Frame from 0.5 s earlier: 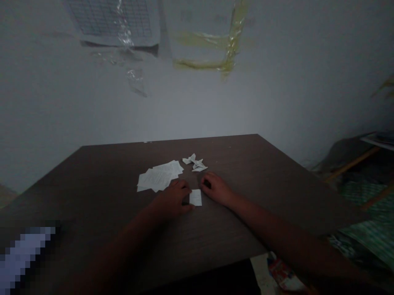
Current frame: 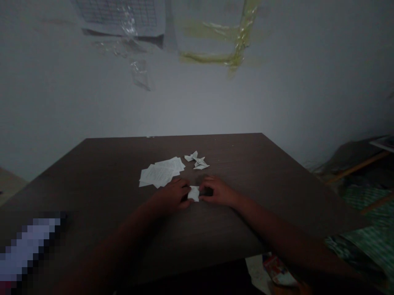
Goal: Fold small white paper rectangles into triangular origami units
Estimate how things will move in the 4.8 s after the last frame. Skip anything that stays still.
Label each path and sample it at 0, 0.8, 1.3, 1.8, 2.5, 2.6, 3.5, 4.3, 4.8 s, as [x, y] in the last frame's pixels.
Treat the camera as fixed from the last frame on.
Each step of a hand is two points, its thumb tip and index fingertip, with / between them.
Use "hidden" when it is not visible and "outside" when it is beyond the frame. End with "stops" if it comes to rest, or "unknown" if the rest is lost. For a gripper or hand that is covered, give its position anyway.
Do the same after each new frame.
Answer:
left hand: [190, 200]/[192, 194] [192, 196]/[198, 187] [184, 204]/[196, 200] [190, 205]/[199, 207] [189, 208]/[200, 209] [188, 207]/[199, 208] [189, 207]/[203, 203] [189, 208]/[200, 207] [188, 205]/[201, 205]

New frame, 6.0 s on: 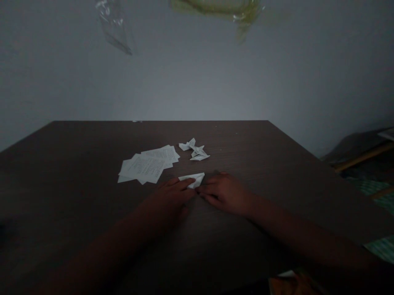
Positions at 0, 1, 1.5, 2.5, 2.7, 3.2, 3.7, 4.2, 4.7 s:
small folded white paper: [193, 181] [196, 183] [196, 182] [192, 190] stops
left hand: [181, 207]/[196, 197] [185, 211]/[201, 198] [184, 211]/[202, 198] [180, 201]/[193, 193] [178, 197]/[192, 190] [182, 199]/[189, 203] [189, 191]/[190, 196] [189, 188]/[191, 192] [188, 190]/[189, 191]
right hand: [202, 195]/[196, 195] [203, 184]/[204, 174] [207, 181]/[209, 174] [207, 193]/[196, 196] [206, 196]/[194, 198] [205, 198]/[193, 198] [206, 197]/[194, 202] [206, 200]/[193, 206] [205, 203]/[191, 205]

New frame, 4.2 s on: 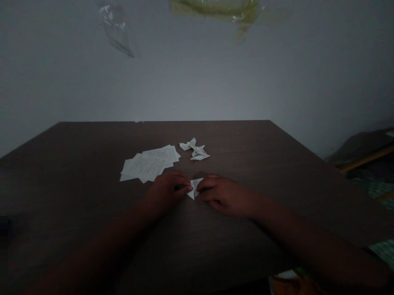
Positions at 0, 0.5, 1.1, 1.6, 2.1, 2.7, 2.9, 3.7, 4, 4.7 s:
left hand: [189, 187]/[191, 192] [188, 189]/[189, 190] [188, 194]/[191, 190] [187, 194]/[191, 189] [187, 196]/[190, 188] [187, 196]/[189, 188] [186, 194]/[189, 187] [186, 191]/[187, 187] stops

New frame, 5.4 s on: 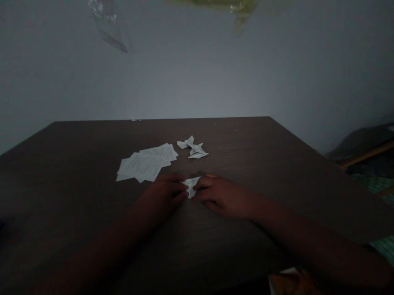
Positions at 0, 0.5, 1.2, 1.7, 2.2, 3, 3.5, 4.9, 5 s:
small folded white paper: [190, 186] [190, 186] [190, 186] [189, 187] [190, 185] [188, 186] [187, 188] [192, 203] [194, 200]
left hand: [183, 193]/[188, 195] [184, 192]/[189, 197] [184, 192]/[188, 199] [185, 190]/[187, 192] [185, 191]/[186, 190] [179, 193]/[183, 189] [168, 184]/[173, 182] [179, 197]/[190, 198] [184, 206]/[192, 199]

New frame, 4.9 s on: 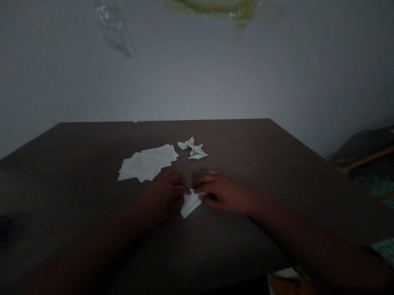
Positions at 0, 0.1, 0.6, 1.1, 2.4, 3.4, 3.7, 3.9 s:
small folded white paper: [191, 202] [193, 200] [193, 201] [194, 201] [187, 191] [189, 191] [191, 194] [191, 194]
left hand: [179, 197]/[189, 198] [183, 206]/[191, 199] [182, 209]/[194, 201] [183, 199]/[188, 203] [180, 191]/[181, 190] [177, 195]/[190, 184] [179, 199]/[188, 189] [180, 198]/[192, 184]
right hand: [201, 199]/[194, 201] [200, 205]/[196, 204] [199, 210]/[197, 205] [196, 197]/[200, 202] [196, 202]/[190, 204] [206, 189]/[204, 194] [199, 191]/[198, 185] [198, 191]/[197, 188]

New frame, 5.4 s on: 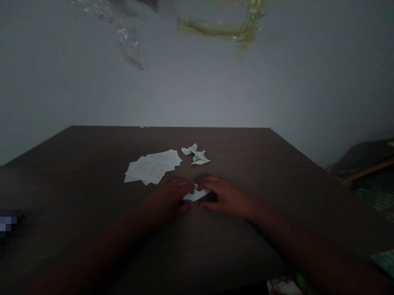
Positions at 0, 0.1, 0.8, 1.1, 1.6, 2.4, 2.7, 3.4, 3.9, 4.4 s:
small folded white paper: [196, 193] [197, 193] [195, 189] [191, 185] [191, 187] [191, 189] [191, 189] [191, 187] stops
left hand: [187, 204]/[195, 198] [186, 203]/[195, 198] [188, 192]/[190, 190] [185, 186]/[188, 186] [184, 190]/[187, 189] [183, 192]/[187, 189] [183, 192]/[188, 189] [185, 197]/[190, 188] [186, 195]/[191, 188] [185, 193]/[191, 188]
right hand: [201, 205]/[195, 195] [201, 205]/[196, 195] [202, 187]/[201, 189] [198, 201]/[182, 192] [195, 208]/[184, 197] [196, 209]/[185, 202] [196, 210]/[184, 202] [199, 201]/[186, 195] [199, 201]/[191, 190] [209, 189]/[199, 181]

